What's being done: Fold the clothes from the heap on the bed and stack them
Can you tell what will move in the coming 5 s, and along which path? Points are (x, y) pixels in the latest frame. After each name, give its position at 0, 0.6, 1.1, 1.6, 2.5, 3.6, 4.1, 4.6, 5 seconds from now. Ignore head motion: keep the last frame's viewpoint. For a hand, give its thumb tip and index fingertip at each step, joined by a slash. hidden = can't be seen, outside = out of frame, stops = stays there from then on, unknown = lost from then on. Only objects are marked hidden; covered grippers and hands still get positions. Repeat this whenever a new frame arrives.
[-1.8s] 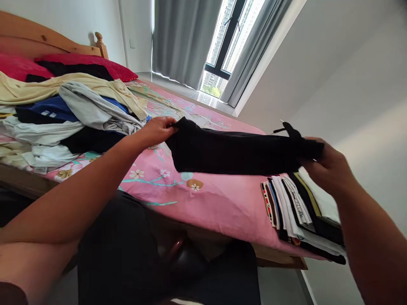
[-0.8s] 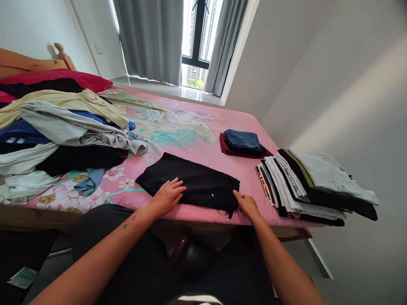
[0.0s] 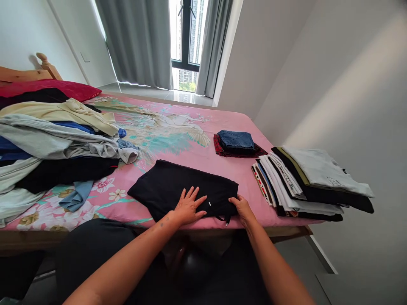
black drawstring shorts: (186, 188) (189, 194) (166, 195) (167, 193) (179, 193) (182, 186) (172, 207) (175, 209) (174, 212)
left hand: (205, 213)/(207, 195) (210, 198)/(211, 190) (157, 201)/(177, 194) (176, 205)/(178, 207) (175, 190)/(176, 181) unknown
right hand: (230, 199)/(231, 196) (226, 188)/(230, 179) (168, 180)/(183, 169) (185, 190)/(186, 186) (191, 199)/(188, 203) (152, 184)/(164, 168) (185, 214)/(186, 205) (202, 206)/(193, 205) (199, 208)/(193, 206)

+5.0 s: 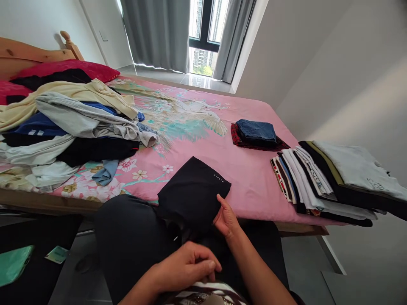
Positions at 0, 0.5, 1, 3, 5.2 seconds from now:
black drawstring shorts: (193, 195) (195, 195) (200, 194) (256, 122) (256, 131)
light grey sweatpants: (85, 119) (85, 119) (85, 119) (85, 119) (181, 173)
left hand: (215, 253)/(219, 263) (209, 241)/(215, 226) (180, 192)/(174, 181) (189, 166)/(188, 159) (246, 209)/(240, 204)
right hand: (217, 195)/(210, 191) (217, 195)/(210, 193) (212, 201)/(212, 193) (261, 128)/(262, 127) unknown

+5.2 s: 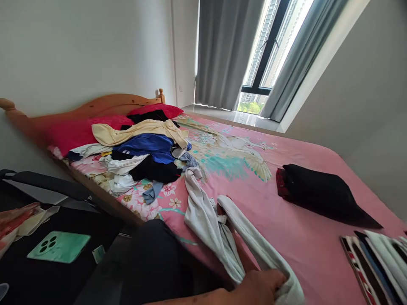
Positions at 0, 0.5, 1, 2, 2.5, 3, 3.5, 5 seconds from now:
light grey sweatpants: (226, 241) outside (233, 264) (216, 240) (214, 244) (211, 242) (215, 247) (219, 250)
left hand: outside outside (196, 224)/(201, 217) (207, 236)/(204, 243) (216, 247)/(209, 245) (211, 250)/(212, 240) (208, 231)/(211, 229) (214, 256)/(218, 244)

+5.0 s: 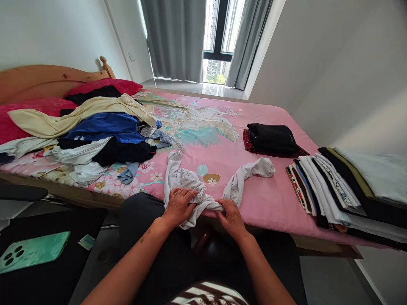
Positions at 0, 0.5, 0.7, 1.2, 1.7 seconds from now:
light grey sweatpants: (198, 197) (205, 202) (210, 203) (214, 209) (212, 212)
left hand: (195, 202)/(197, 193) (181, 197)/(188, 202) (197, 215)/(203, 220) (200, 211)/(211, 200) (193, 206)/(200, 203)
right hand: (218, 211)/(214, 202) (243, 198)/(246, 191) (241, 202)/(242, 194) (240, 204)/(239, 201) (232, 190)/(232, 186)

